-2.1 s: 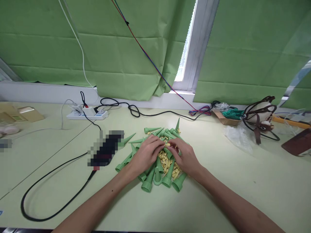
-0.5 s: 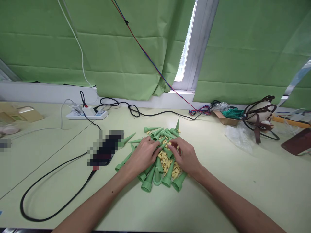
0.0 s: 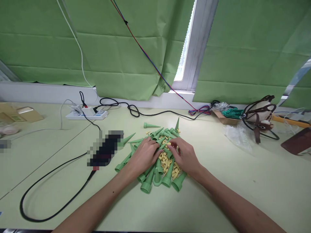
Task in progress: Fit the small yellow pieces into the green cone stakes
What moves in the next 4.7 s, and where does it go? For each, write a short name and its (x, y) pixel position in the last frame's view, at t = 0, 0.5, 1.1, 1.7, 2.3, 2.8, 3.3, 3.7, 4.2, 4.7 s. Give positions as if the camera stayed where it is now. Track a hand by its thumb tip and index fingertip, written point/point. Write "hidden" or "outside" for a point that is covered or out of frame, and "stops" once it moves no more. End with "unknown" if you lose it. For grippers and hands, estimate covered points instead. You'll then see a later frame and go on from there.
green cone stake: (160, 148) (159, 147) (156, 137) (157, 137) (159, 141) (159, 143) stops
left hand: (164, 150)/(160, 152) (163, 147)/(161, 151) (160, 138)/(155, 141) (160, 138)/(156, 141) (163, 140)/(159, 143) (166, 144)/(163, 147) stops

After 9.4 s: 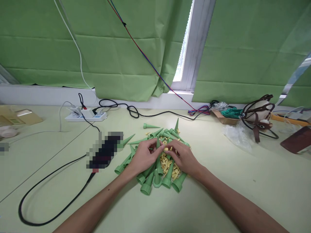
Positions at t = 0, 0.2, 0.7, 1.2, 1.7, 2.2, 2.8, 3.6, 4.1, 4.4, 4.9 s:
green cone stake: (158, 144) (158, 144) (158, 145) (159, 146) (160, 150) (162, 150) stops
left hand: (165, 145)/(162, 150) (165, 146)/(162, 150) (165, 145)/(162, 150) (165, 149)/(165, 149) (164, 151)/(169, 150) (162, 151)/(170, 149) (162, 151)/(169, 149) (162, 150)/(171, 149) (161, 150)/(170, 149) (161, 151)/(171, 149) (161, 151)/(169, 151)

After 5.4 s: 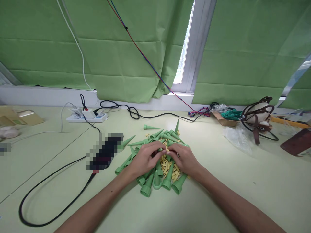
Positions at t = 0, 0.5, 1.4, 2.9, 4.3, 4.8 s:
left hand: (165, 151)/(167, 152) (166, 150)/(167, 151) (166, 151)/(168, 153) (163, 152)/(168, 153) (166, 153)/(169, 146) (162, 151)/(170, 150)
right hand: (169, 151)/(168, 155) (169, 151)/(169, 153) (168, 152)/(170, 156) (168, 152)/(171, 156) (170, 151)/(168, 147) (170, 150)/(167, 149)

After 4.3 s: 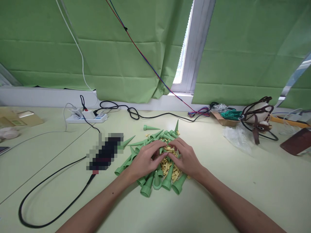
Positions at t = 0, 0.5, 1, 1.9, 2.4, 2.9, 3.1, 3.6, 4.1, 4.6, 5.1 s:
green cone stake: (161, 151) (161, 152) (161, 153) (160, 155) (160, 156) (171, 141) (182, 133) (181, 132) (183, 129) stops
small yellow piece: (168, 149) (169, 149) (168, 150) hidden hidden (177, 138) hidden hidden hidden hidden hidden
green cone stake: (126, 142) (126, 142) (126, 142) (126, 142) (126, 142) (126, 142) (126, 142) (126, 142) (129, 141) (130, 139) (139, 131)
left hand: (166, 153)/(169, 146) (162, 151)/(170, 150) (161, 152)/(169, 151) (164, 153)/(168, 156) (162, 155)/(165, 159) (164, 151)/(167, 142) (162, 151)/(167, 147) (163, 153)/(168, 152) (133, 133)/(135, 135) (126, 141)/(130, 141) (142, 131)/(141, 129)
right hand: (170, 152)/(168, 147) (170, 150)/(167, 149) (169, 151)/(167, 152) (168, 153)/(165, 150) (167, 155)/(162, 155) (179, 138)/(177, 137) (184, 125)/(187, 128) (182, 123)/(185, 128) (187, 124)/(189, 123) (178, 136)/(178, 137) (175, 142)/(173, 144)

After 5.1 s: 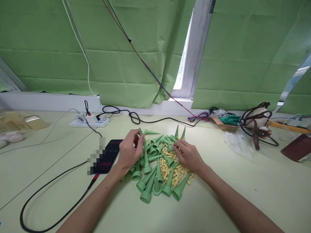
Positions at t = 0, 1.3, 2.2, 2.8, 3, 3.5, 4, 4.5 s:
green cone stake: (141, 136) (161, 150) (161, 152) (162, 151) (162, 151) (162, 154) (161, 158) hidden
left hand: (143, 136)/(142, 134) (165, 154)/(162, 157) (164, 152)/(167, 149) (164, 153)/(164, 147) (165, 154)/(164, 147) (166, 153)/(166, 149) (166, 155)/(168, 160) (165, 153)/(167, 154)

